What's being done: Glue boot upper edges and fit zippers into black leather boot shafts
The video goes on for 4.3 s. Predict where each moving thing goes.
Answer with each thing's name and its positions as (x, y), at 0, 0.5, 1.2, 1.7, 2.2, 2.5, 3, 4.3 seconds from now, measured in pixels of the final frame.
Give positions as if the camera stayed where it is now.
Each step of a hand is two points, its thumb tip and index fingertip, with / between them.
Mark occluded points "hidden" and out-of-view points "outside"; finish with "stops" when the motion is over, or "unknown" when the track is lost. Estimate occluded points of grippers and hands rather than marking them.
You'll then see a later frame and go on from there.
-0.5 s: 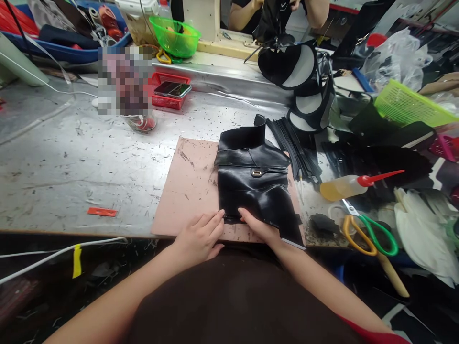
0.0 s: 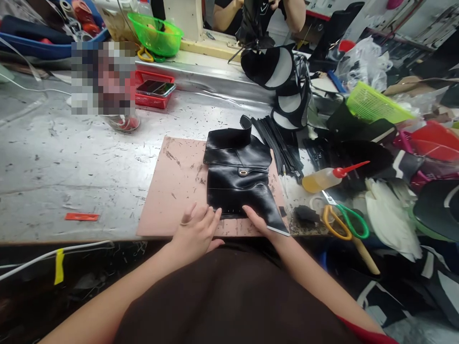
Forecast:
black leather boot upper with buckle: (240, 178) (238, 177) (236, 171) (236, 171) (237, 170) stops
black zipper: (232, 216) (236, 214) (247, 211) (254, 210) (250, 211) (249, 211) (250, 209) (241, 205)
left hand: (223, 237)/(222, 212) (229, 244)/(236, 213) (243, 247)/(245, 220) (258, 249)/(253, 218) (251, 245)/(250, 219) (250, 242)/(249, 219) (250, 243)/(248, 221) (262, 239)/(267, 211)

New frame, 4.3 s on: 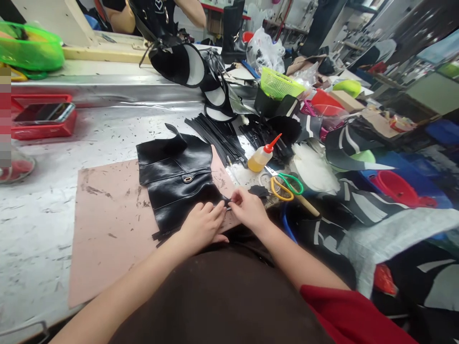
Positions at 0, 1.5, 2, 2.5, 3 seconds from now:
black zipper: (201, 215) (195, 221) (168, 234) (170, 237) (173, 240)
scissors with green and yellow handles: (282, 183) hidden (273, 212) (283, 183) (286, 199)
left hand: (227, 241)/(225, 211) (226, 238)/(221, 214) (225, 233)/(223, 210) (221, 217)/(223, 202) (224, 210)/(222, 212)

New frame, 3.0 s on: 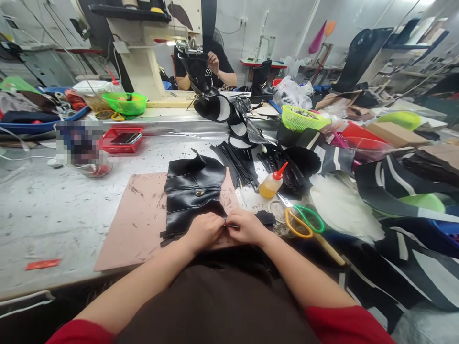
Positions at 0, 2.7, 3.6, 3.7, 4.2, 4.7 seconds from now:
black leather boot upper with buckle: (195, 194) (165, 235) (151, 206) (163, 213) (174, 244) (184, 231)
black zipper: (176, 239) (139, 210) (140, 208) (147, 206) (179, 219) (184, 224)
left hand: (223, 224)/(223, 227) (138, 214)/(134, 213) (139, 213)/(141, 208) (145, 216)/(146, 212) (162, 227)/(162, 224) (165, 228)/(167, 228)
right hand: (230, 226)/(225, 228) (174, 285)/(166, 273) (156, 220)/(144, 221) (171, 234)/(162, 230) (198, 263)/(184, 263) (167, 259)/(177, 257)

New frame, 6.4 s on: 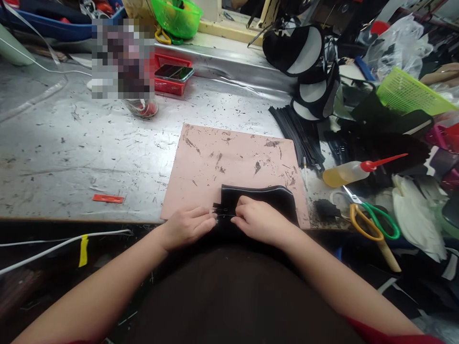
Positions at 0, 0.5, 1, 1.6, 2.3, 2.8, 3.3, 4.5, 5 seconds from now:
black zipper: (228, 210) (226, 209) (226, 209) (238, 210) (243, 209) stops
left hand: (211, 223)/(215, 224) (214, 224)/(222, 219) (213, 221)/(221, 217) (221, 237)/(229, 225) (222, 228)/(229, 222) (227, 224)/(238, 215) (235, 230)/(248, 220) (253, 232)/(263, 222) (252, 230)/(265, 225)
right hand: (233, 218)/(239, 224) (230, 215)/(235, 215) (230, 215)/(235, 217) (244, 215)/(251, 216) (255, 213)/(258, 220) (254, 214)/(257, 220) (253, 213)/(253, 217) (266, 215)/(271, 220) (285, 224)/(292, 234)

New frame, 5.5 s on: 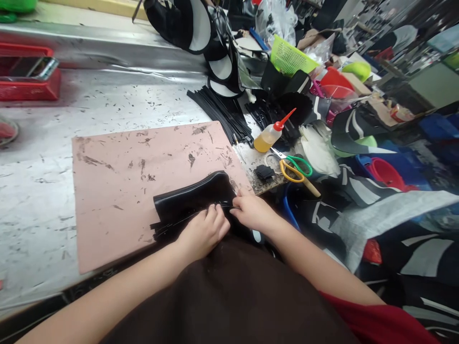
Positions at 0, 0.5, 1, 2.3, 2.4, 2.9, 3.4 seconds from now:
black zipper: (192, 217) (189, 218) (187, 218) (187, 226) stops
left hand: (216, 230)/(223, 219) (220, 227)/(226, 217) (217, 225)/(224, 218) (188, 251)/(196, 234) stops
right hand: (232, 209)/(236, 215) (245, 206)/(247, 212) (246, 196)/(262, 201) (195, 227)/(195, 229) (195, 226)/(194, 229) (196, 228)/(196, 232) (200, 222)/(201, 228)

